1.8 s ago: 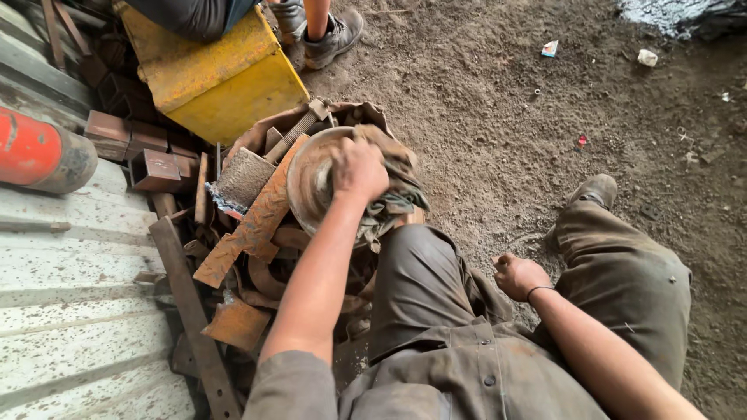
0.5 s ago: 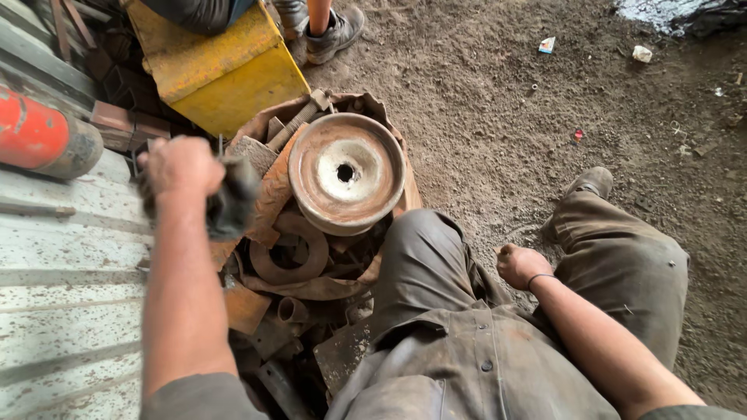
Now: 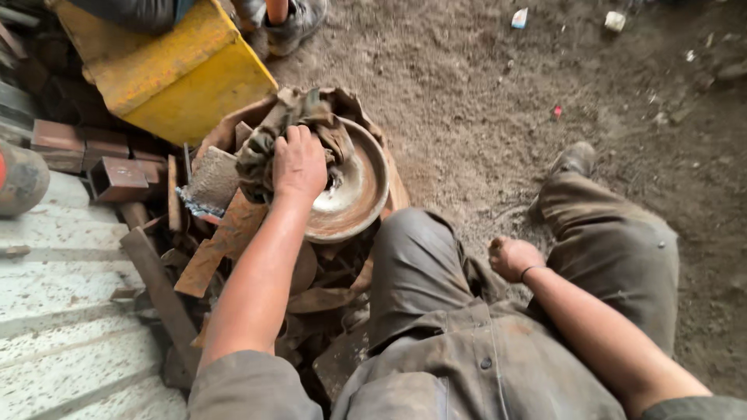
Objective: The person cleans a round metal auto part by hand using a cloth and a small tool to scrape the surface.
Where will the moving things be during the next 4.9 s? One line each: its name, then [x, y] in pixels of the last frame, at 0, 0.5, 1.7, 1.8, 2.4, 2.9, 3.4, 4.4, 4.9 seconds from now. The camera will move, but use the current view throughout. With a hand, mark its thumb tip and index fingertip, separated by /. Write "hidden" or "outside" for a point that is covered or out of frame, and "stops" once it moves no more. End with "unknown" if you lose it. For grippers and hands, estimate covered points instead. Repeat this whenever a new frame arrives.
dirty olive cloth rag: [286, 142] [319, 223] [439, 64] [356, 93] [340, 150] [284, 209] [213, 306] [82, 391] [299, 209]
left hand: [317, 155]/[313, 149] [320, 208]/[312, 215] [381, 39]/[385, 41] [307, 70]/[306, 54] [364, 131]/[353, 137] [328, 225]/[321, 223] [208, 283]/[194, 292] outside [276, 196]/[267, 201]
right hand: [502, 267]/[506, 264] [495, 261]/[494, 258] [492, 259]/[491, 259] [495, 262]/[498, 259] [491, 256]/[494, 258] [490, 251]/[492, 248] [497, 268]/[501, 265] [507, 259]/[503, 256] [501, 260]/[499, 257]

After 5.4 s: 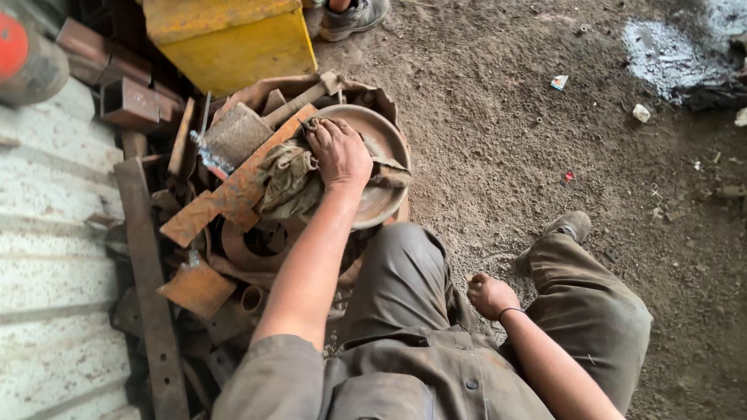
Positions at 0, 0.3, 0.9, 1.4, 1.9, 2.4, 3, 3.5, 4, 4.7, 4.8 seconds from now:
dirty olive cloth rag: [298, 177] [307, 169] [331, 178] [182, 262] [196, 269] stops
left hand: [352, 136]/[332, 116] [372, 128]/[355, 115] [384, 216]/[378, 216] [272, 198]/[246, 180] [335, 118]/[317, 120] [394, 139]/[359, 106] [409, 198]/[378, 161] [402, 208]/[372, 171] [384, 268]/[379, 264] [409, 328]/[388, 327] [410, 339]/[391, 335]

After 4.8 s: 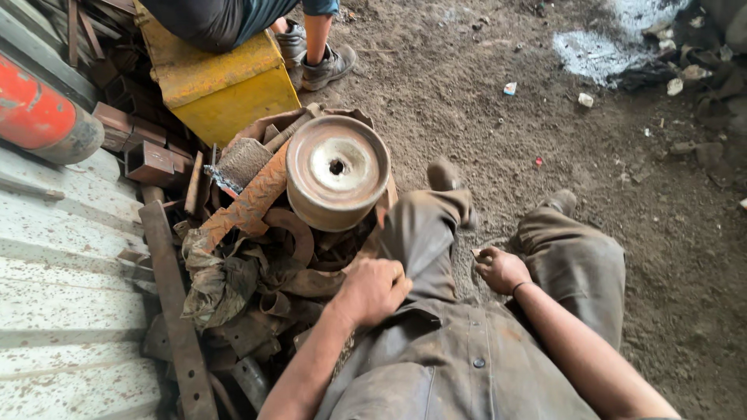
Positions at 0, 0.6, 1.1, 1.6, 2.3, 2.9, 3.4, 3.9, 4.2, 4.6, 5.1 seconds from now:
round rusty metal pulley: [337, 169] [339, 183] [346, 191] [325, 208] [325, 223] [343, 195] [346, 198] [343, 196] stops
small flat scraper: [482, 258] [457, 217] [390, 150] [385, 193] [386, 210] [378, 211] [375, 207] [374, 194] [375, 189] [373, 183] [371, 178]
left hand: [409, 277]/[395, 282] [293, 168]/[265, 166] [305, 164]/[288, 162] [302, 158]/[300, 152] [287, 201]/[281, 190] [319, 164]/[295, 158] [333, 185]/[299, 146] [314, 163]/[299, 152] stops
right hand: [479, 270]/[477, 268] [452, 223]/[458, 212] [388, 149]/[396, 143] [379, 198]/[386, 188] [390, 224]/[384, 203] [385, 225]/[378, 206] [379, 221]/[373, 202] [379, 204]/[375, 189] [374, 197]/[377, 188] [375, 191]/[373, 181] [374, 185]/[371, 176]

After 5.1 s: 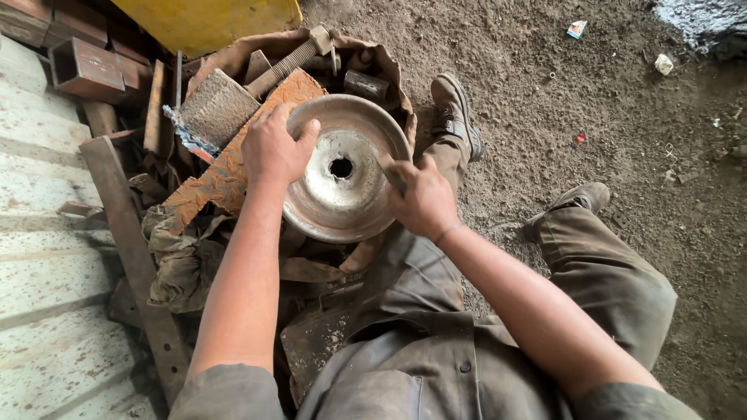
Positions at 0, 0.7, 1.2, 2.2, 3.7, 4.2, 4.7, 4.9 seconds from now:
small flat scraper: [392, 173] [391, 162] [392, 150] [404, 158] [404, 201] [397, 183] [402, 201] [400, 176]
left hand: [316, 124]/[289, 106] [314, 113]/[294, 109] [306, 107]/[298, 115] [318, 110]/[298, 111] [308, 112]/[299, 109] stops
right hand: [395, 185]/[392, 166] [395, 178]/[396, 162] [396, 166]/[395, 149] [406, 170]/[403, 148] [401, 207]/[406, 195] [395, 190]/[401, 179] [401, 206]/[404, 189] [399, 182]/[402, 168]

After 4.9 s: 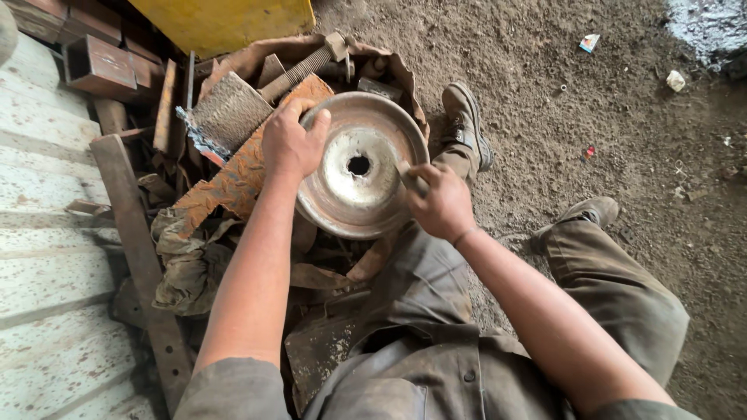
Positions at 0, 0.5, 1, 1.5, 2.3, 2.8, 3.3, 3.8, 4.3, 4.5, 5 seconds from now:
small flat scraper: [411, 180] [416, 192] [410, 171] [397, 148] [387, 139] [389, 138] [392, 139] [406, 153] [412, 211] [413, 212] [397, 222]
left hand: [327, 111]/[314, 109] [326, 115]/[313, 111] [327, 114]/[312, 111] [326, 113]/[313, 111] [330, 120]/[309, 102] [342, 143]/[305, 92] [340, 138]/[312, 94] [328, 123]/[314, 98] [316, 118]/[310, 103] [316, 116]/[311, 101] [318, 109]/[314, 102]
right hand: [410, 185]/[412, 172] [413, 200]/[415, 185] [405, 178]/[410, 166] [403, 160]/[402, 147] [396, 159]/[391, 137] [397, 152]/[394, 136] [398, 155]/[395, 136] [408, 166]/[407, 147] [415, 223]/[412, 206] [422, 222]/[411, 206] [401, 229]/[382, 219]

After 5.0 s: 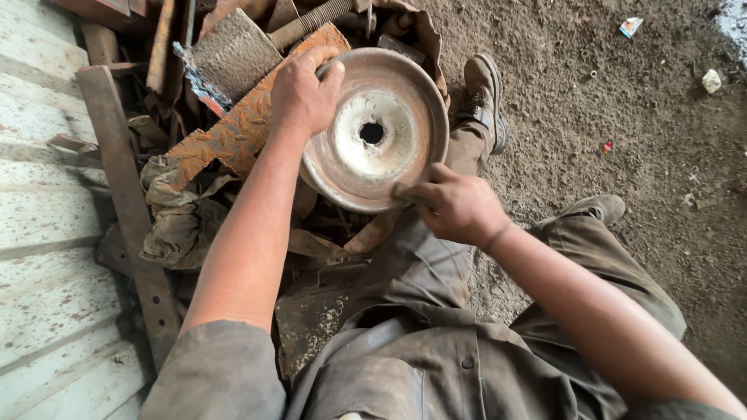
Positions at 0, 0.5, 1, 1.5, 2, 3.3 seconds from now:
small flat scraper: [411, 197] [375, 196] [341, 180] [342, 175] [348, 150] [348, 106]
left hand: [339, 62]/[334, 53] [335, 57]/[335, 63] [335, 54]/[336, 57] [334, 47]/[336, 53] [331, 41]/[333, 49] [336, 39]/[347, 52]
right hand: [415, 205]/[396, 193] [378, 203]/[366, 188] [350, 188]/[339, 173] [352, 184]/[338, 162] [352, 162]/[346, 144] [361, 114]/[364, 94]

